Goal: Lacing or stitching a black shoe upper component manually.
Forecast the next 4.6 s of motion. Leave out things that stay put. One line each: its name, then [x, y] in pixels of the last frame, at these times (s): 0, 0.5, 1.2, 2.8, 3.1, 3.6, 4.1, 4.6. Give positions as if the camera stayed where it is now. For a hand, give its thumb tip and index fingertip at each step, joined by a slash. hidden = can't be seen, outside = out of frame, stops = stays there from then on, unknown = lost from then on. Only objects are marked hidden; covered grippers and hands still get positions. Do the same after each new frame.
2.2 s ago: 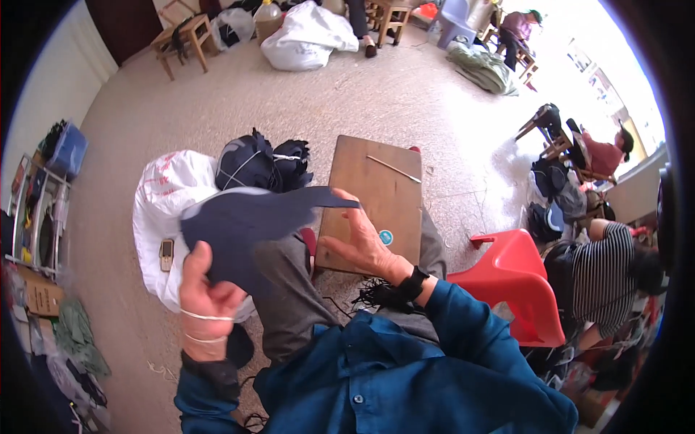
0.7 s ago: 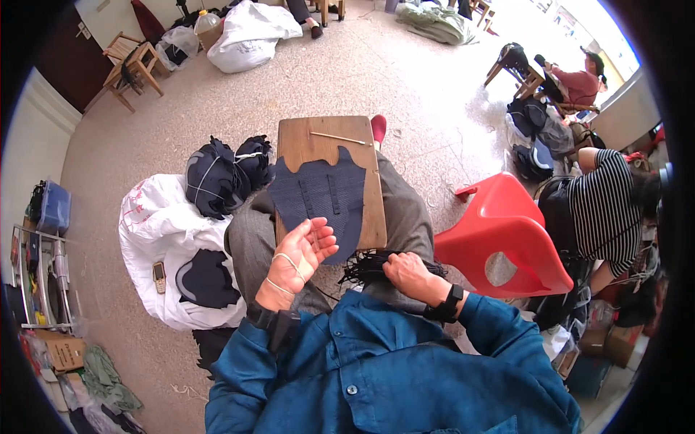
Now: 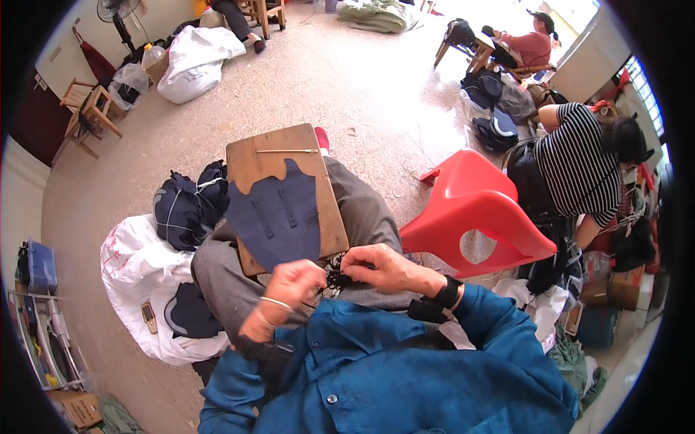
black shoelace: [332, 272] [348, 251] [293, 294] hidden [296, 279] [294, 294] stops
left hand: [318, 268]/[319, 281] [137, 261]/[146, 269] [253, 270]/[252, 258] [266, 257]/[272, 253] [273, 253]/[279, 244] [278, 264]/[283, 259] [282, 266]/[282, 262] [282, 267]/[282, 266]
right hand: [349, 271]/[346, 268] [384, 248]/[382, 259] [316, 251]/[316, 258] [312, 245]/[306, 245] [314, 238]/[308, 235] [297, 256]/[294, 254] [297, 264]/[298, 261] [301, 267]/[297, 262]

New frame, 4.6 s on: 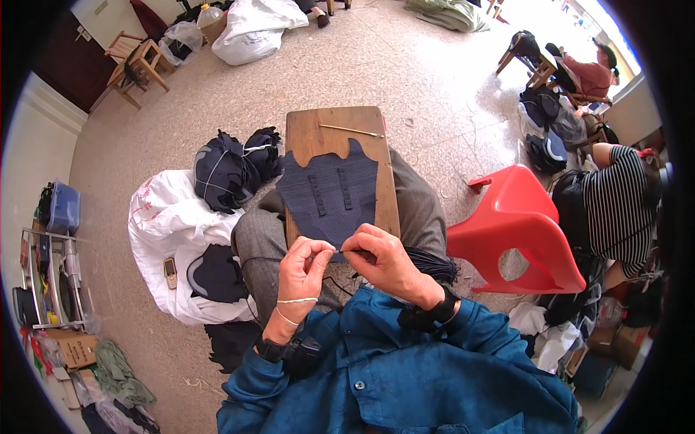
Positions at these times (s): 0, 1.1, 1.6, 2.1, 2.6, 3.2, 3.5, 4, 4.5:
black shoelace: [336, 281] [337, 278] [339, 280] [339, 287] [334, 284] [331, 254] [324, 270] [348, 268] [363, 264]
metal lacing needle: [337, 251] [338, 256] [337, 256] hidden hidden [337, 233] [353, 233] hidden hidden
left hand: [330, 251]/[330, 250] [331, 257]/[330, 257] [330, 257]/[329, 257] [330, 262]/[332, 261] [331, 261]/[332, 260] [301, 248]/[321, 245] [342, 274]/[355, 285] [277, 237]/[294, 231] [349, 255]/[357, 266]
right hand: [350, 254]/[348, 249] [348, 258]/[348, 253] [346, 259]/[346, 257] [346, 261]/[347, 263] [342, 262]/[341, 259] [350, 241]/[338, 230] [367, 246]/[360, 241] [416, 231]/[408, 229] [384, 228]/[372, 233]

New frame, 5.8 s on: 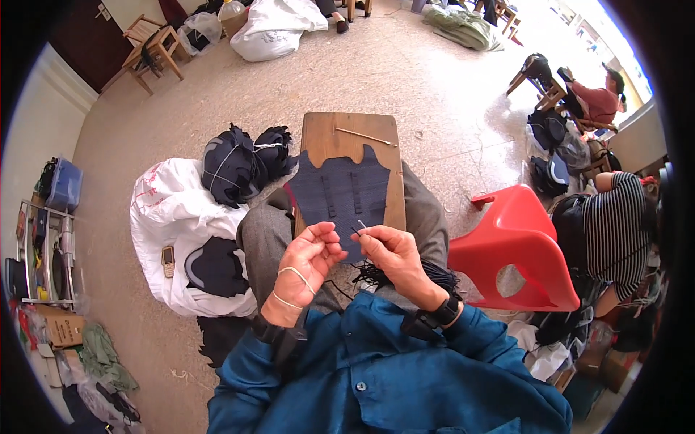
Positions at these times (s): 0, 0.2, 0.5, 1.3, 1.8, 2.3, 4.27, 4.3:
metal lacing needle: [362, 225] [362, 227] [345, 235] [355, 241] [347, 237] [347, 234] [350, 249] [350, 249]
left hand: [320, 235]/[329, 226] [324, 237]/[330, 219] [327, 233]/[330, 209] [328, 256]/[333, 247] [320, 243]/[325, 240] [322, 244]/[326, 244] [324, 266]/[326, 266] [325, 266]/[327, 267]
right hand: [362, 237]/[354, 238] [361, 240]/[355, 240] [342, 251]/[338, 249] [353, 251]/[346, 254] [346, 252]/[340, 254] [345, 250]/[342, 253] [344, 273]/[343, 269] [345, 273]/[343, 269]

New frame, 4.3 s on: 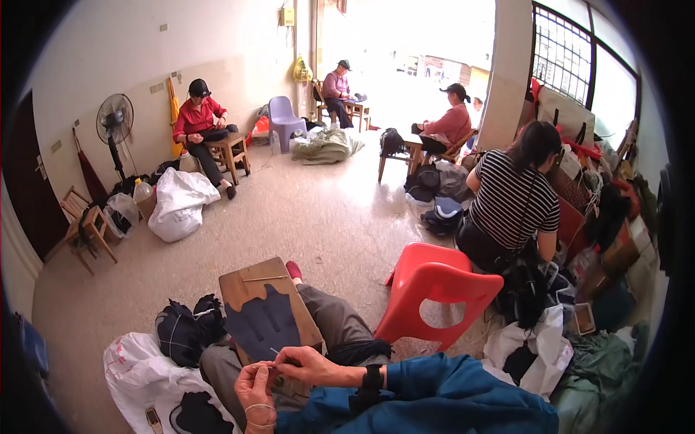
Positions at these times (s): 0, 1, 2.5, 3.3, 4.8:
black shoelace: [274, 380] [277, 389] [282, 388] [236, 367] [294, 376]
metal lacing needle: [275, 350] [273, 359] [277, 359] [327, 266] [280, 330]
left hand: [262, 366]/[264, 367] [260, 376]/[262, 375] [264, 375]/[266, 374] [162, 323]/[165, 321] [274, 333]/[271, 332]
right hand: [278, 367]/[278, 366] [280, 375]/[279, 373] [284, 377]/[281, 374] [331, 277]/[318, 269] [288, 326]/[290, 326]

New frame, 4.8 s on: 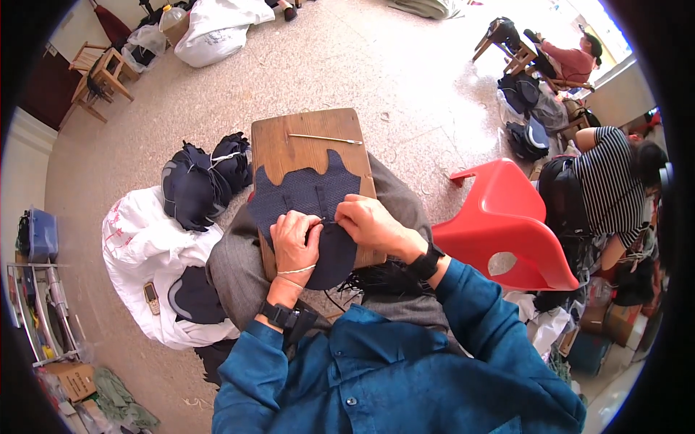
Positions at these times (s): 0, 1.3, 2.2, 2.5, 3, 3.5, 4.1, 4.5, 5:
dark navy shoe upper: [309, 212] [309, 213] [302, 218] [303, 218] [306, 223] [305, 219] [313, 222] [318, 228] [318, 228]
black shoelace: [331, 298] [322, 298] [329, 305] [314, 231] [327, 308] [316, 231] [302, 226] [321, 301] [281, 263]
metal lacing needle: [329, 222] [328, 225] hidden hidden [289, 226] [296, 205] [280, 177] [339, 191] [358, 184]
metal lacing needle: hidden hidden hidden hidden hidden hidden hidden [303, 273] [266, 214]
left hand: [320, 226]/[317, 224] [314, 223]/[313, 218] [322, 256]/[322, 250] [323, 259]/[323, 251] [322, 259]/[322, 252] [321, 255]/[322, 247] [329, 258]/[334, 248] [307, 281]/[307, 276] [267, 222]/[269, 219]
right hand: [343, 221]/[345, 221] [339, 224]/[339, 218] [328, 227]/[324, 219] [316, 214]/[319, 211] [303, 225]/[307, 220] [307, 207]/[313, 209] [296, 187]/[299, 190] [341, 212]/[335, 213] [346, 201]/[340, 199]

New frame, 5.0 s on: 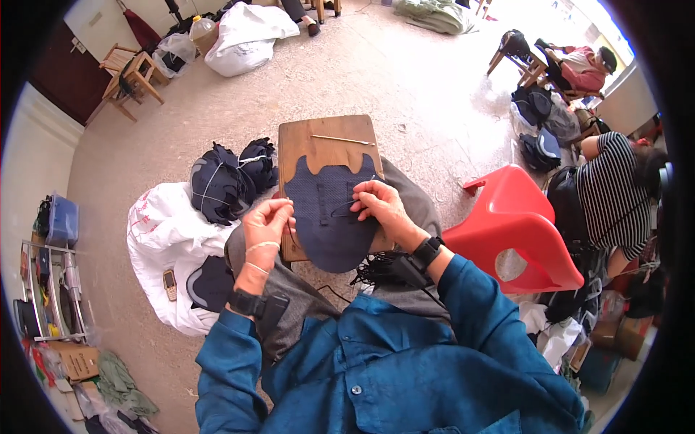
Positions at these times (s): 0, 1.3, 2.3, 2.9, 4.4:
black shoelace: [299, 244] [302, 213] [312, 236] [336, 278] [339, 280]
metal lacing needle: [371, 179] hidden [346, 174] [353, 190] [339, 199]
metal lacing needle: [289, 199] [242, 181] [285, 198] [319, 216] [320, 220]
left hand: [289, 205]/[291, 204] [245, 184]/[245, 178] [287, 204]/[285, 200] [316, 220]/[316, 217] [314, 224]/[315, 218]
right hand: [360, 193]/[355, 191] [318, 199]/[313, 184] [339, 189]/[336, 198] [351, 209]/[350, 207] [335, 227]/[337, 210]

